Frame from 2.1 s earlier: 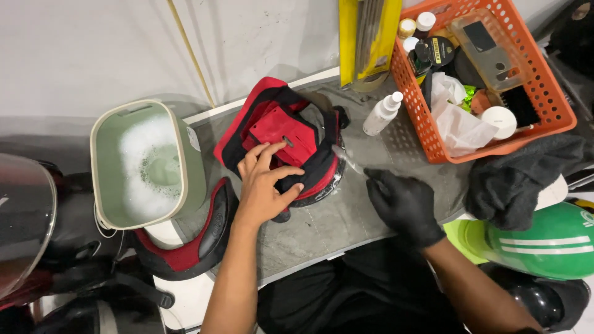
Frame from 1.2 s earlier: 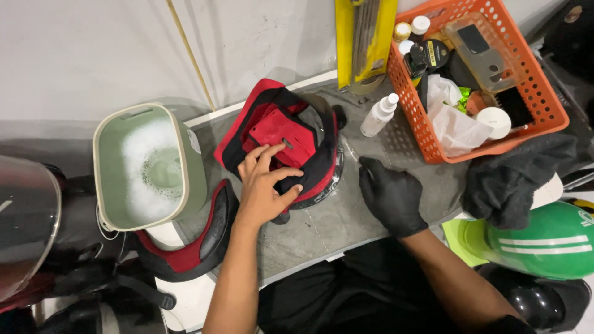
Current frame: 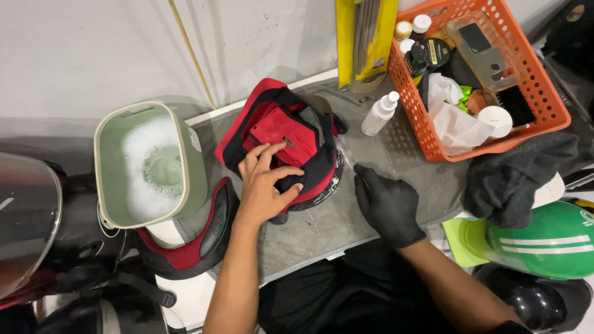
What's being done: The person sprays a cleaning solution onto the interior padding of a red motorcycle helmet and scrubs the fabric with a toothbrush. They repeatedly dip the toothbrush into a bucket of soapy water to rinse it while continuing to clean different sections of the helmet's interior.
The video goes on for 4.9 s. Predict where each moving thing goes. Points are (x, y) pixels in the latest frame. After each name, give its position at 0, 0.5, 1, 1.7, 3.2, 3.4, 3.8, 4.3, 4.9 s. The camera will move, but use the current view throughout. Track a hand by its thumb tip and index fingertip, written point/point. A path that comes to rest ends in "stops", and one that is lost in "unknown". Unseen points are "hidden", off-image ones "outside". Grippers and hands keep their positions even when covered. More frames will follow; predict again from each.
clear plastic toothbrush: (351, 163) (347, 173) (335, 208) (349, 188) (345, 187) (332, 209) (337, 202) (334, 204) (354, 192)
right hand: (363, 179)/(360, 174) (361, 192)/(362, 188) (354, 226)/(344, 215) (357, 207)/(358, 202) (354, 212)/(356, 204) (347, 218)/(347, 215) (352, 214)/(349, 207) (351, 213)/(352, 210) (364, 206)/(368, 207)

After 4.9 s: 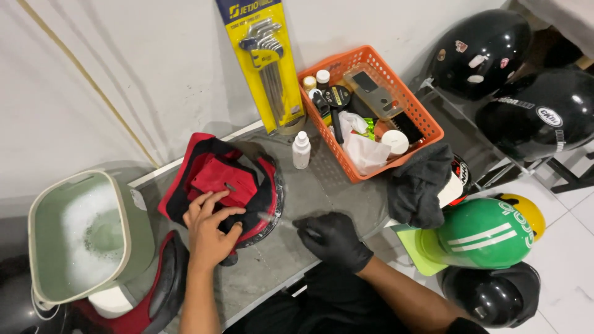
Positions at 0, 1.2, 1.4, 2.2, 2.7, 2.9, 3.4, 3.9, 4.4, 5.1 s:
red and black helmet liner: (223, 188) (219, 189) (219, 189) (218, 190) (218, 191) (214, 184) (220, 174) (213, 196) (219, 187) (222, 186)
clear plastic toothbrush: (285, 222) (288, 222) (282, 231) (299, 208) (271, 200) (192, 202) (175, 192) (159, 184) (302, 197) (298, 199)
left hand: (237, 222)/(243, 215) (222, 213)/(221, 205) (226, 215)/(223, 204) (224, 215)/(223, 205) (218, 211)/(218, 203) (221, 211)/(218, 203) (221, 213)/(217, 202) (195, 207)/(207, 197) (244, 230)/(237, 210) (243, 210)/(237, 212)
right hand: (296, 232)/(300, 233) (300, 228)/(298, 219) (292, 238)/(291, 230) (313, 218)/(308, 209) (282, 209)/(275, 198) (222, 205)/(210, 190) (99, 209)/(108, 202) (186, 166)/(203, 183) (317, 202)/(307, 196) (317, 202)/(307, 198)

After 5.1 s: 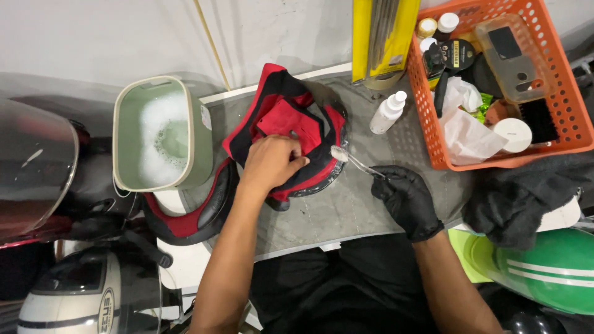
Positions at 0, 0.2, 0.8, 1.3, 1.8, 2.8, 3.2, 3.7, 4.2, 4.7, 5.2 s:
red and black helmet liner: (290, 130) (289, 136) (282, 140) stops
clear plastic toothbrush: (365, 167) (365, 166) (351, 171) (344, 169) (336, 194) (326, 205) (348, 184) (350, 178) (351, 176) (342, 184) (336, 190)
left hand: (304, 161)/(297, 160) (293, 140)/(285, 144) (302, 188)/(300, 171) (300, 187)/(300, 169) (295, 185)/(298, 173) stops
right hand: (385, 177)/(375, 169) (386, 176)/(377, 167) (373, 182)/(368, 171) (367, 183)/(357, 162) (351, 202)/(353, 196) (345, 217)/(347, 211) (357, 208)/(357, 201) (358, 200)/(355, 188) (364, 194)/(364, 186) (360, 191)/(358, 182) (356, 193)/(355, 183)

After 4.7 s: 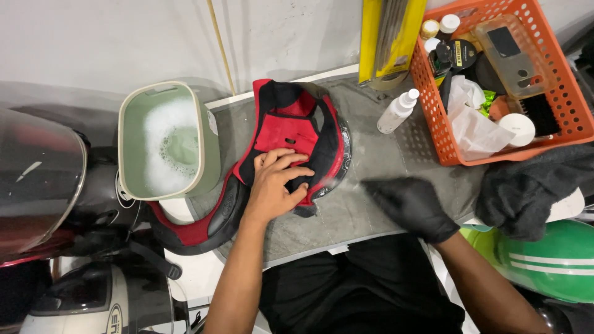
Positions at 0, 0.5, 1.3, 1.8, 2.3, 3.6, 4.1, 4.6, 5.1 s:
red and black helmet liner: (293, 141) (293, 141) (293, 141) (293, 141) (293, 141) (289, 134) (273, 156) (289, 146) (293, 147)
clear plastic toothbrush: (353, 184) (347, 191) (347, 198) (359, 190) (368, 180) hidden (206, 116) (359, 159) (364, 167)
left hand: (305, 186)/(311, 176) (306, 186)/(312, 176) (305, 186)/(311, 176) (305, 186)/(311, 176) (306, 185)/(311, 176) (286, 181)/(282, 166) (276, 184)/(263, 201) (292, 212)/(272, 208) (293, 205)/(285, 202)
right hand: (372, 190)/(368, 181) (367, 192)/(365, 182) (367, 198)/(365, 186) (380, 192)/(380, 185) (383, 184)/(383, 176) (176, 150)/(177, 152) (229, 115)/(232, 118) (382, 169)/(379, 163) (384, 175)/(381, 169)

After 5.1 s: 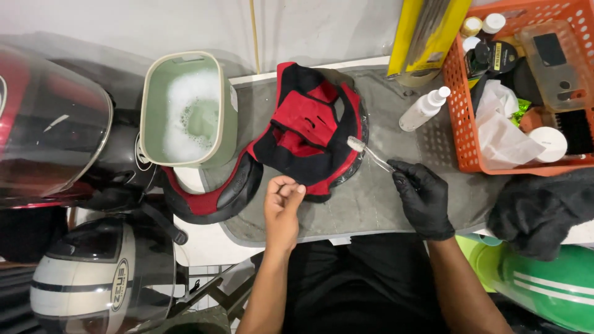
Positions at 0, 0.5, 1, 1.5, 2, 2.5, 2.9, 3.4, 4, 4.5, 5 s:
clear plastic toothbrush: (378, 160) (379, 161) (364, 169) (354, 204) (349, 210) (352, 200) (347, 200) (348, 204) (360, 198) (341, 221) (344, 213)
left hand: (301, 188)/(293, 184) (315, 205)/(300, 187) (318, 204)/(302, 185) (319, 212)/(304, 190) (318, 213)/(301, 189) (318, 213)/(298, 188) (318, 212)/(296, 186) (315, 213)/(295, 190) (314, 211)/(295, 185) (311, 212)/(295, 183) (310, 218)/(295, 182)
right hand: (396, 171)/(395, 163) (396, 173)/(396, 169) (382, 184)/(379, 175) (369, 219)/(371, 212) (369, 218)/(378, 219) (359, 220)/(370, 218) (360, 216)/(368, 217) (359, 220)/(363, 215) (367, 221)/(376, 216) (359, 230)/(361, 222) (360, 224)/(358, 215)

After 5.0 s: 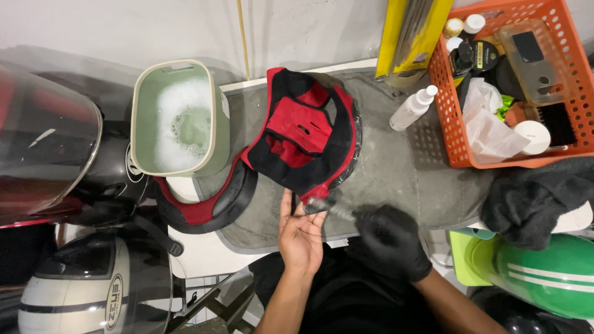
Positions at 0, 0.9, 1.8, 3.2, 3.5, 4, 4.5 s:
clear plastic toothbrush: (341, 212) (266, 158) (284, 144) (342, 210) (347, 204) (350, 213) (350, 213)
left hand: (306, 219)/(289, 185) (312, 207)/(300, 187) (318, 208)/(317, 198) (282, 185)/(328, 179) (281, 186)/(327, 180) (276, 185)/(326, 180) (283, 188)/(320, 177)
right hand: (357, 223)/(354, 214) (286, 168)/(279, 158) (305, 135)/(303, 139) (361, 222)/(365, 216) (357, 223)/(364, 218) (364, 223)/(365, 214) (372, 221)/(372, 215)

